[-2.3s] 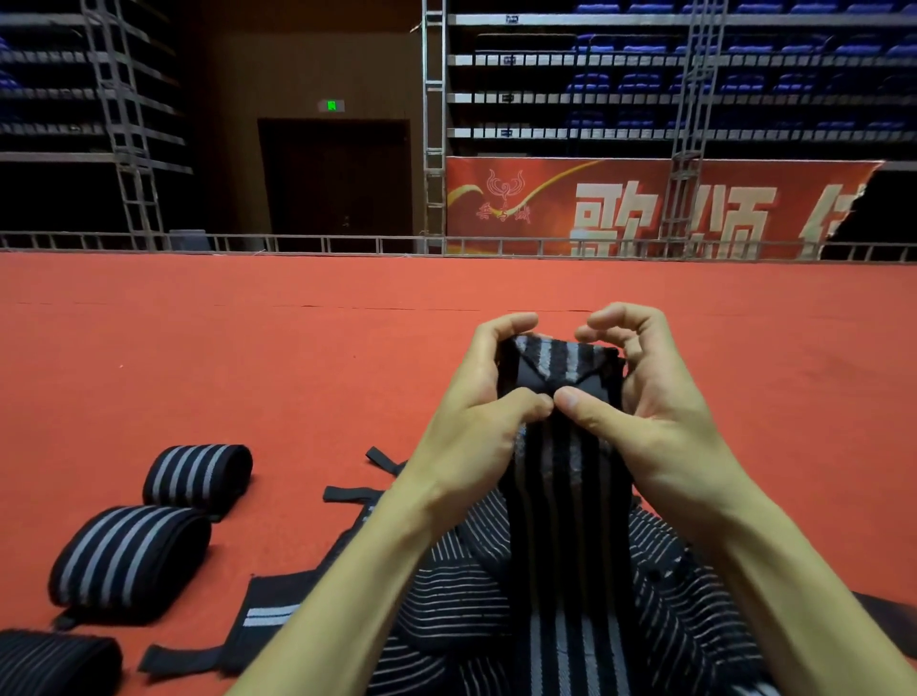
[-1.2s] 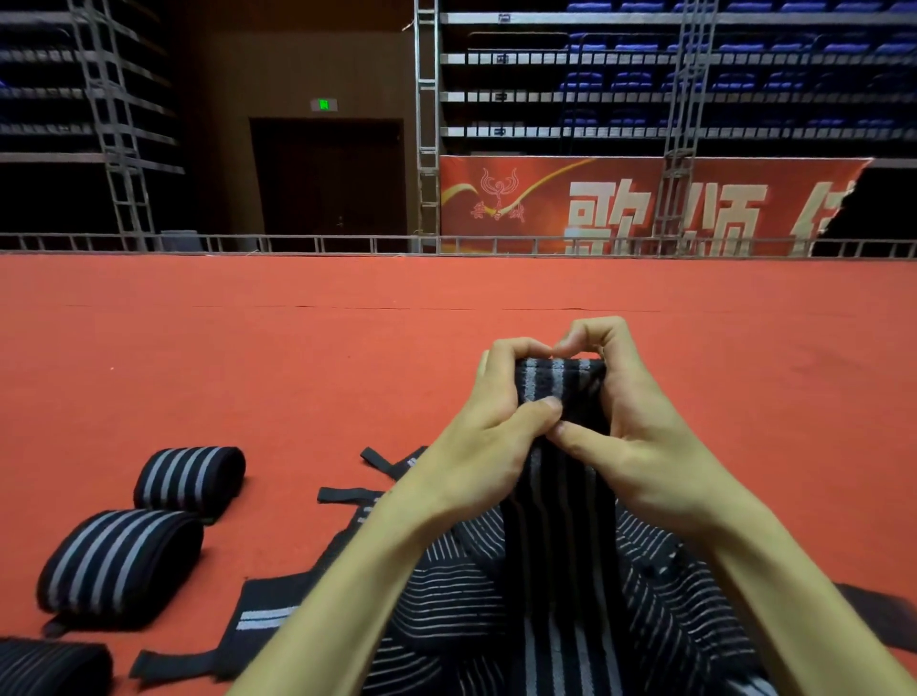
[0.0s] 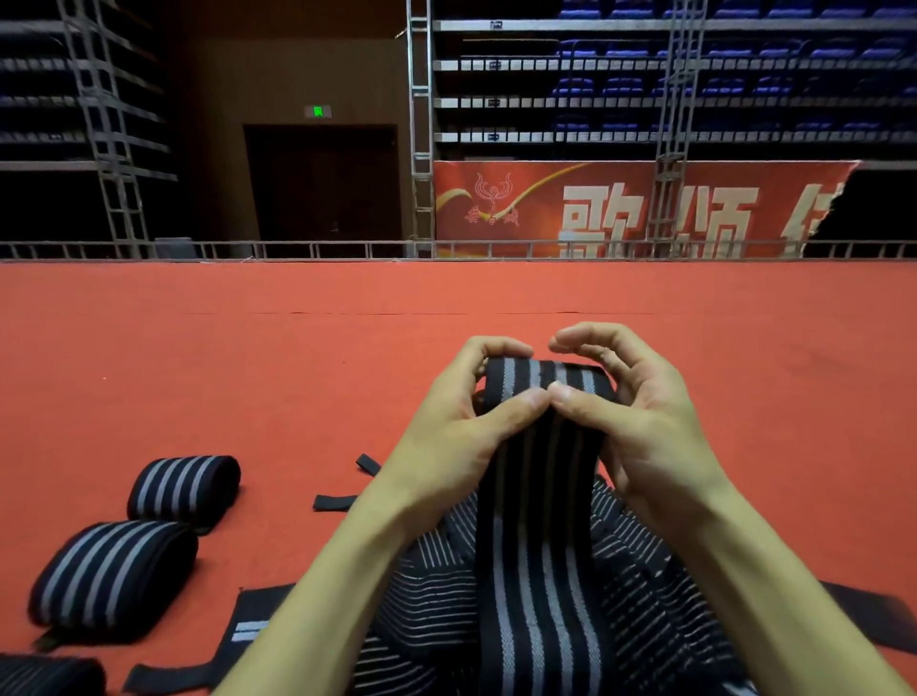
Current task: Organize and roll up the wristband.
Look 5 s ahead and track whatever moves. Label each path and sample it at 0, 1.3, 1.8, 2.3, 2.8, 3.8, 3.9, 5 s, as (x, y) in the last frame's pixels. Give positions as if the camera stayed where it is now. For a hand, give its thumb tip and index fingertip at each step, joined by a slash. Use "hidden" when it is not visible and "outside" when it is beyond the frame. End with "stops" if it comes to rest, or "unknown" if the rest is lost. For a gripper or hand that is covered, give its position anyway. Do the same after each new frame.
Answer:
black wrist wrap with wide grey stripes: (543, 466) (553, 463) (541, 455) (538, 460) (540, 444) (529, 450) (529, 448) (521, 438)
left hand: (548, 394)/(541, 355) (558, 414)/(532, 364) (547, 405)/(527, 353) (553, 405)/(534, 355) (547, 405)/(529, 343) (522, 390)/(517, 354) (520, 392)/(518, 354) (528, 366)/(523, 335)
right hand: (548, 391)/(556, 344) (561, 374)/(549, 352) (538, 375)/(540, 341) (534, 380)/(545, 361) (542, 380)/(539, 338) (529, 405)/(540, 353) stops

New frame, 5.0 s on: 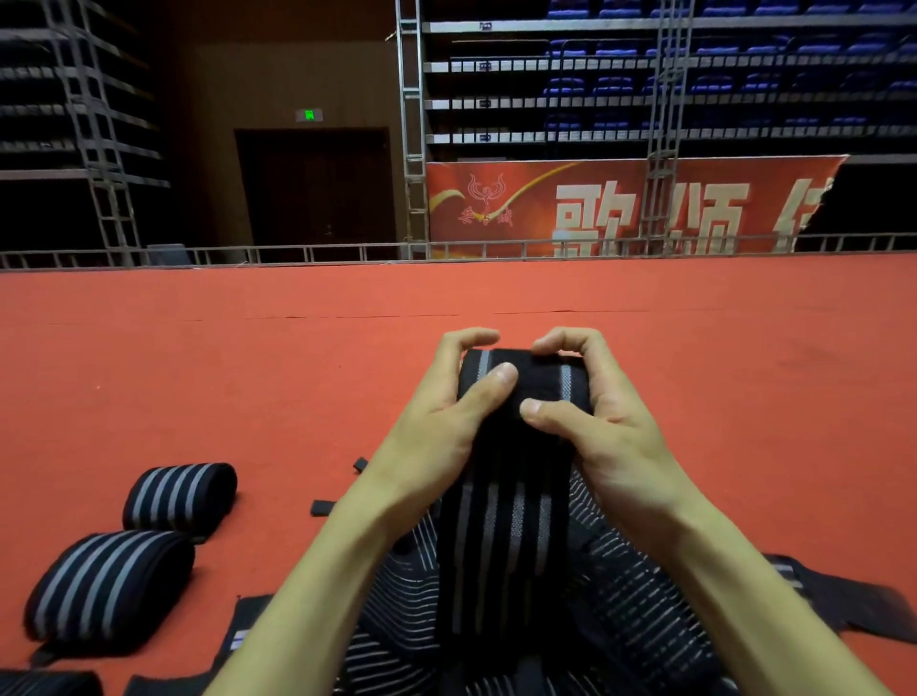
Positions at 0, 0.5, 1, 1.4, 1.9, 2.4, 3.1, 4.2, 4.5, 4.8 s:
black wrist wrap with wide grey stripes: (516, 438) (529, 431) (520, 424) (542, 426) (535, 416) (541, 406) (529, 388) (527, 410) (531, 418) (531, 424)
left hand: (522, 366)/(516, 335) (526, 391)/(516, 322) (509, 416)/(521, 334) (541, 418)/(531, 340) (537, 409)/(512, 342) (543, 419)/(504, 324) (515, 362)/(509, 349) (526, 436)/(496, 366) (524, 437)/(497, 374) (514, 446)/(497, 381)
right hand: (523, 409)/(533, 357) (525, 395)/(529, 338) (525, 388)/(533, 321) (545, 377)/(543, 347) (537, 395)/(535, 342) (534, 411)/(551, 336) (533, 418)/(560, 336) (530, 452)/(529, 373) (535, 469)/(532, 383) (534, 462)/(533, 381)

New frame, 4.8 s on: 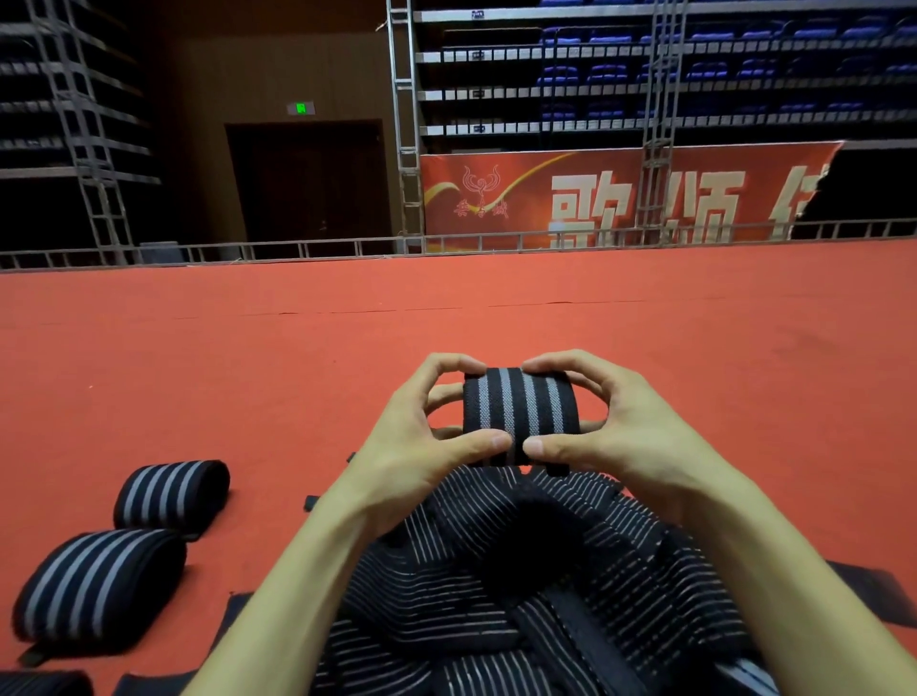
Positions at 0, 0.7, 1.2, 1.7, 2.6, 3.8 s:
black wrist wrap with wide grey stripes: (520, 415) outside hidden hidden hidden hidden
left hand: (504, 437)/(486, 372) outside/(330, 565) outside outside outside (481, 532)/(504, 517)
right hand: (523, 453)/(522, 371) outside/(384, 552) outside outside outside (497, 570)/(519, 531)

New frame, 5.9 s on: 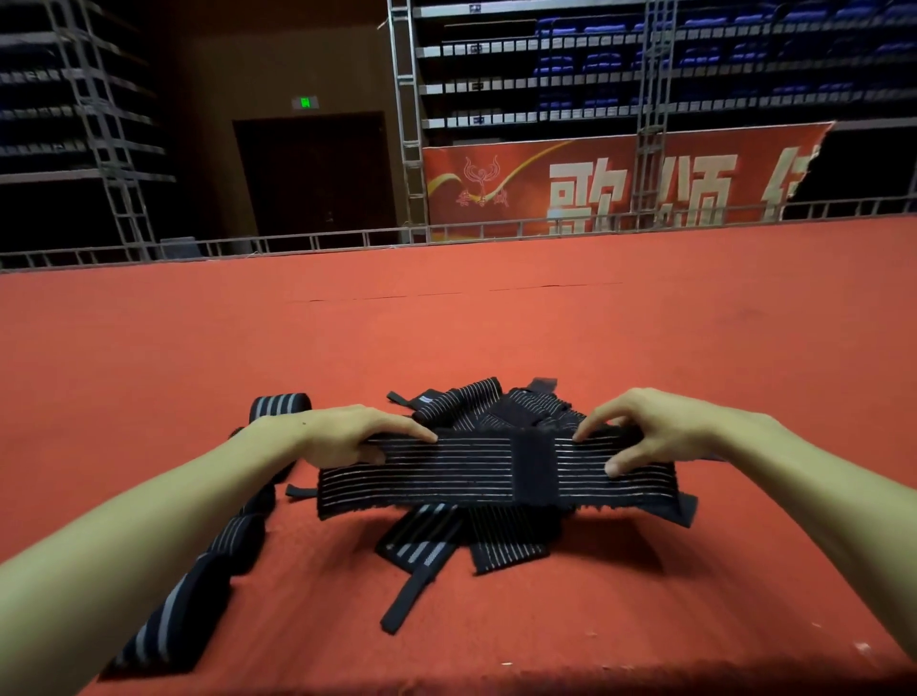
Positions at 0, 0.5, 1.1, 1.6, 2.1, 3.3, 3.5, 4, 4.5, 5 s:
black wrist wrap with thin pinstripes: (524, 469) (511, 497) (499, 500) (507, 509) (497, 477) (583, 351) (629, 340) (652, 418) (661, 438) (658, 445)
black wrist wrap with thin pinstripes: (509, 415) (509, 415) (509, 415) (509, 415) (509, 415) (509, 415) (509, 415) (509, 415) (509, 415) (593, 414)
right hand: (602, 476)/(572, 445) (642, 490)/(608, 471) (619, 480)/(600, 463) (560, 444)/(555, 427) (522, 388)/(520, 391) (601, 213)/(609, 142) (657, 181)/(668, 106) (663, 309)/(664, 265) (664, 369)/(664, 336) (651, 389)/(656, 359)

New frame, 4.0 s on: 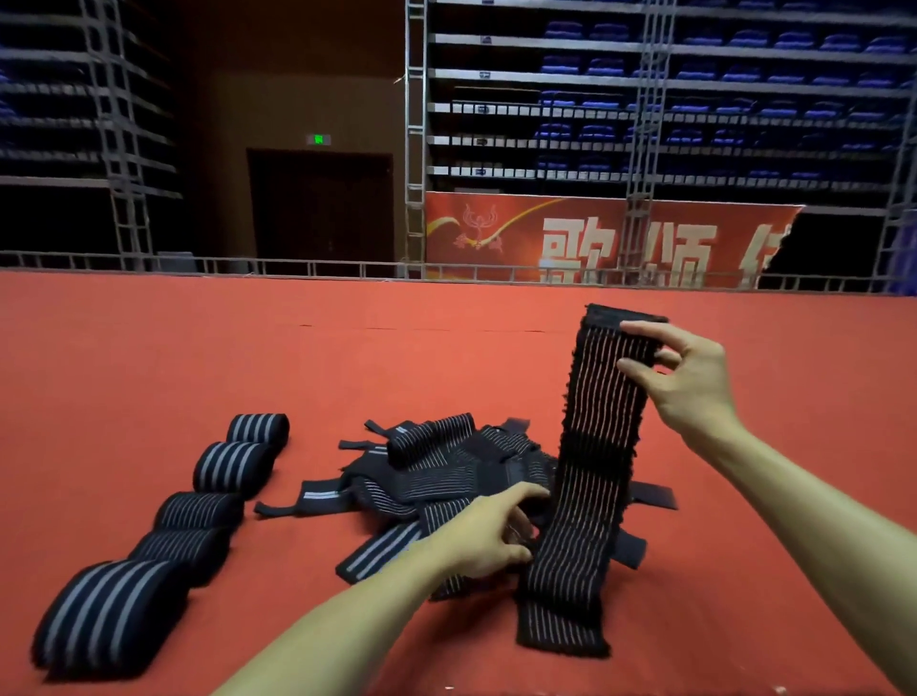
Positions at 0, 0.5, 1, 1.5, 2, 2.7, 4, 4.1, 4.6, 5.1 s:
black wrist wrap with thin pinstripes: (596, 458) (609, 482) (606, 490) (597, 493) (592, 505) (594, 505) (537, 443) (543, 444) (550, 451) (549, 455)
black wrist wrap with thin pinstripes: (487, 476) (487, 476) (532, 445) (504, 439) (487, 432) (495, 387) (472, 337) (482, 339) (510, 347) (510, 356)
left hand: (526, 548)/(546, 491) (511, 478)/(515, 461) (503, 496)/(512, 464) (466, 468)/(496, 441) (482, 460)/(481, 445) (499, 419)/(505, 410) (485, 258)/(485, 249) (488, 259)/(487, 250) (494, 258)/(492, 251) (496, 266)/(503, 245)
right hand: (613, 361)/(615, 323) (617, 416)/(617, 386) (606, 434)/(609, 406) (585, 441)/(586, 415) (554, 441)/(549, 413) (560, 409)/(560, 380) (546, 267)/(539, 256) (548, 265)/(546, 250) (558, 260)/(563, 250) (558, 263)/(563, 245)

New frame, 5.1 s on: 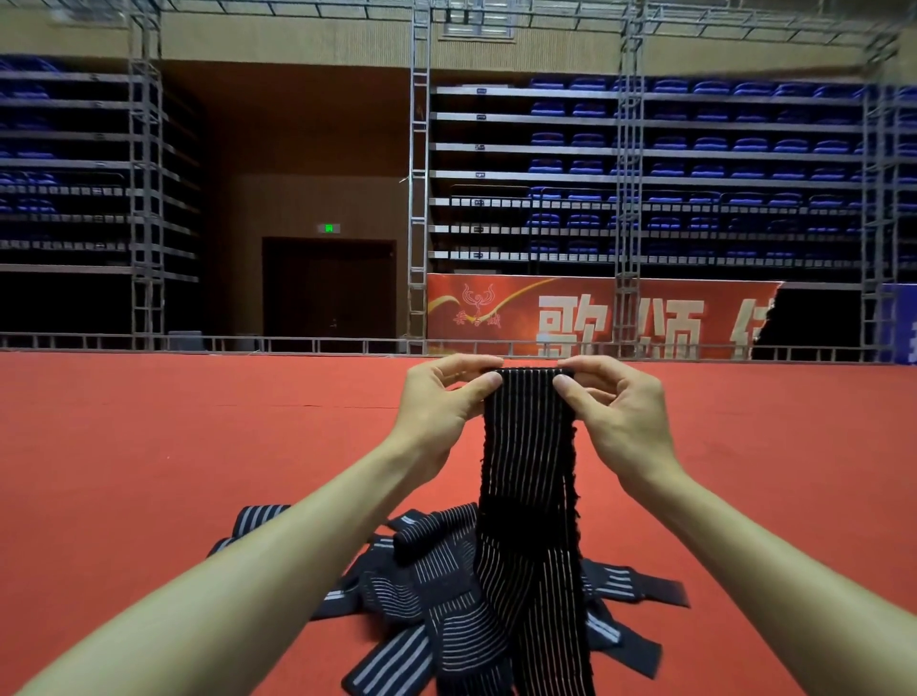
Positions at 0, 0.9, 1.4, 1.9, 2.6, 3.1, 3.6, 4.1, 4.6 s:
black wrist wrap with thin pinstripes: (555, 560) (549, 566) (570, 578) (563, 557) (549, 561) (539, 606) (592, 638) (602, 629) (608, 629)
black wrist wrap with thin pinstripes: (519, 517) (513, 495) (530, 495) (533, 468) (531, 475) (533, 560) (590, 589) (597, 599) (600, 604)
left hand: (499, 380)/(504, 364) (518, 403)/(495, 325) (534, 464)/(509, 369) (548, 499)/(519, 404) (512, 573)/(516, 481) (472, 641)/(488, 577) (462, 620)/(478, 602) (475, 667)/(483, 632) (476, 672)/(493, 650)
right hand: (553, 379)/(556, 366) (536, 382)/(542, 356) (538, 383)/(537, 335) (562, 371)/(560, 318) (575, 387)/(572, 340) (590, 500)/(589, 461) (657, 548)/(661, 512) (667, 556)/(672, 519) (658, 533)/(672, 503)

